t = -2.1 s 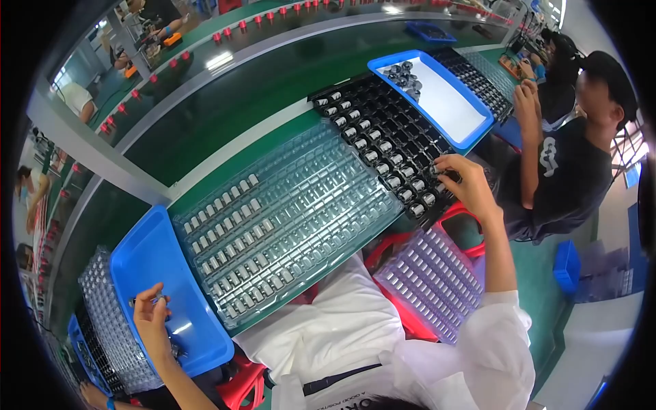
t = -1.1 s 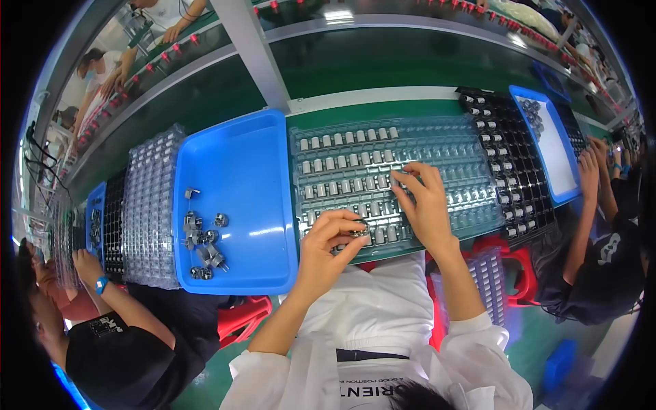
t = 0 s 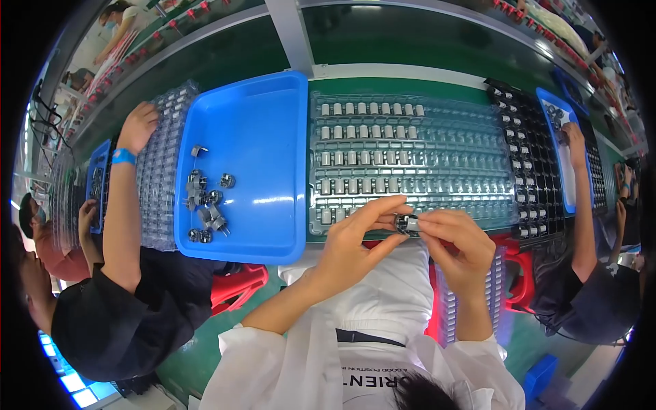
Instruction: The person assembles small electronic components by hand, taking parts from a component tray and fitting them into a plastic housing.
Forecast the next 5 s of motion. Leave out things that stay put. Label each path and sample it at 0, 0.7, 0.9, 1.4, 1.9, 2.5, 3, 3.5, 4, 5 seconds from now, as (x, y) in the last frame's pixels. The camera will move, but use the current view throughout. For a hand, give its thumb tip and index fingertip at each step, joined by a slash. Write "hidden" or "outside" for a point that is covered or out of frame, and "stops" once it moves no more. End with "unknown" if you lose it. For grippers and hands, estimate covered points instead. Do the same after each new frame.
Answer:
black round plastic housing: (403, 223) (404, 226) (394, 228) (430, 222) (536, 198) hidden hidden hidden hidden hidden
black round plastic housing: hidden hidden hidden hidden (219, 180) (263, 200) (371, 208) (390, 212) (404, 227) (428, 232)
small silver cylindrical component: (412, 222) (410, 225) (399, 227) (439, 223) (540, 200) hidden hidden hidden hidden hidden
small silver cylindrical component: (408, 215) (408, 215) (408, 215) (408, 215) (408, 215) (408, 215) (409, 213) (421, 210) (413, 226) (435, 232)
left hand: (399, 239)/(400, 196) (401, 240)/(404, 196) (395, 242)/(396, 198) (223, 192)/(223, 168) (231, 176)/(225, 170) (269, 204)/(272, 187) (373, 219)/(376, 202) (383, 227)/(391, 211) (399, 241)/(401, 196) (204, 157)/(205, 140)
right hand: (423, 235)/(423, 223) (419, 235)/(418, 226) (416, 237)/(412, 227) (436, 238)/(443, 222) (537, 206)/(540, 197) (527, 203)/(524, 190) (408, 222)/(410, 209) (423, 222)/(425, 203) (422, 236)/(422, 225) (436, 244)/(446, 229)

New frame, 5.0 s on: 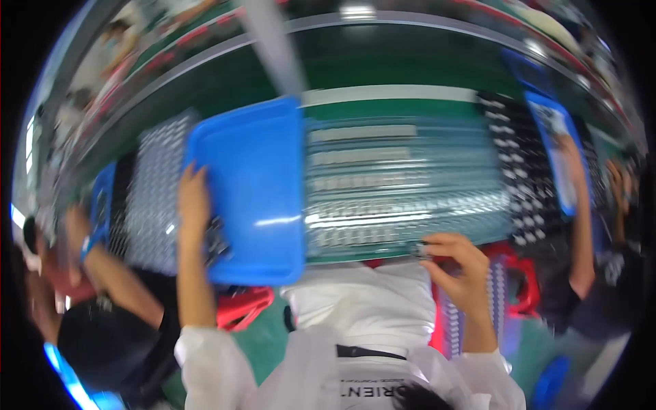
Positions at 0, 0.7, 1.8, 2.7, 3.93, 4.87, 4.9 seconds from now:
black round plastic housing: (419, 249) (532, 190) hidden hidden hidden hidden hidden
black round plastic housing: hidden (246, 195) (360, 208) (393, 242) (390, 253) (529, 172) (527, 171)
small silver cylindrical component: (424, 249) (536, 191) hidden hidden hidden hidden hidden
small silver cylindrical component: (384, 207) (384, 207) (382, 206) (403, 242) (399, 250) (530, 173) (528, 173)
left hand: (205, 185)/(205, 168) (243, 208)/(246, 181) (359, 224)/(363, 211) (393, 257)/(396, 218) (313, 240)/(315, 216) (204, 210)/(207, 206) (206, 210)/(208, 206)
right hand: (428, 260)/(436, 245) (532, 197)/(535, 189) (384, 215)/(382, 203) (414, 251)/(412, 242) (403, 266)/(406, 251) (526, 181)/(528, 170) (526, 180)/(528, 170)

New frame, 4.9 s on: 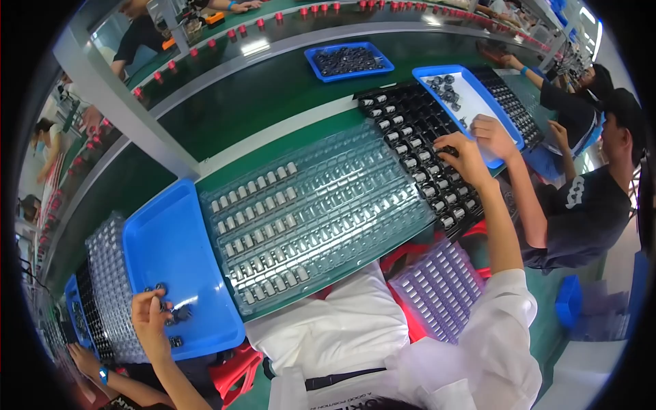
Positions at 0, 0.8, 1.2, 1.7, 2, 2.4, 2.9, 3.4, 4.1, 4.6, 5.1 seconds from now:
black round plastic housing: (160, 290) (284, 272) (285, 263) (307, 274) (310, 279) (310, 281) (336, 269) (442, 141) hidden hidden hidden
black round plastic housing: hidden hidden hidden hidden hidden hidden hidden (182, 297) (258, 288) (282, 267) (282, 262)
small silver cylindrical component: (290, 219) (294, 217) (293, 227) (318, 270) (312, 278) (310, 281) (335, 270) (445, 140) hidden hidden hidden
small silver cylindrical component: (291, 193) (291, 193) (291, 193) (291, 193) (291, 193) (291, 193) (291, 193) (291, 193) (291, 193) (293, 195) (285, 252)
left hand: (155, 296)/(156, 292) (292, 280)/(284, 266) (291, 275)/(287, 264) (308, 289)/(299, 265) (314, 293)/(299, 262) (314, 293)/(298, 262) (218, 297)/(212, 274) (178, 298)/(179, 288) (265, 301)/(253, 289) (285, 274)/(286, 264) (288, 277)/(286, 265)
right hand: (442, 156)/(440, 146) (303, 225)/(294, 212) (300, 230)/(296, 220) (333, 275)/(324, 265) (331, 282)/(322, 275) (330, 282)/(321, 277) (344, 282)/(338, 269) (444, 151)/(443, 138) (342, 185)/(329, 173) (301, 197)/(297, 190) (308, 257)/(297, 244)

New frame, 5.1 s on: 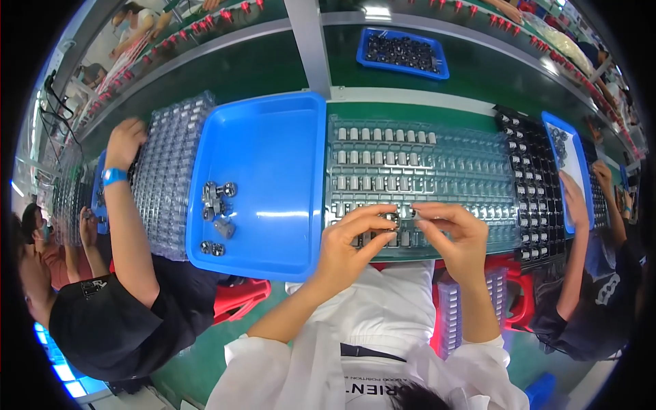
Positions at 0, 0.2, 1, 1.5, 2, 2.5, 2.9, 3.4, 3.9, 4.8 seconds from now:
black round plastic housing: (390, 219) (403, 231) (406, 249) (400, 245) (456, 235) (497, 222) (500, 231) (536, 165) hidden hidden
small silver cylindrical component: (417, 212) (421, 232) (411, 249) (397, 248) (456, 239) (506, 220) (512, 229) (543, 166) hidden hidden
small blue plastic tray: (403, 53) (403, 53) (403, 53) (403, 53) (403, 53) (403, 53) (331, 53) (291, 35) (177, 80) (145, 128)
pile of dark plastic housings: (402, 53) (402, 53) (402, 53) (402, 53) (402, 53) (402, 53) (331, 55) (298, 33) (189, 82) (248, 174)
left hand: (388, 237)/(392, 225) (393, 249)/(399, 234) (401, 261)/(404, 222) (393, 258)/(395, 219) (245, 186)/(244, 174) (253, 153)/(252, 135) (275, 72)/(274, 65) (229, 60)/(235, 63) (138, 114)/(139, 116) (141, 123)/(128, 115)
right hand: (420, 226)/(419, 210) (426, 243)/(424, 230) (419, 255)/(421, 250) (408, 259)/(407, 249) (460, 247)/(463, 236) (498, 237)/(504, 222) (499, 245)/(508, 234) (535, 174)/(540, 165) (538, 170)/(538, 164) (524, 174)/(522, 168)

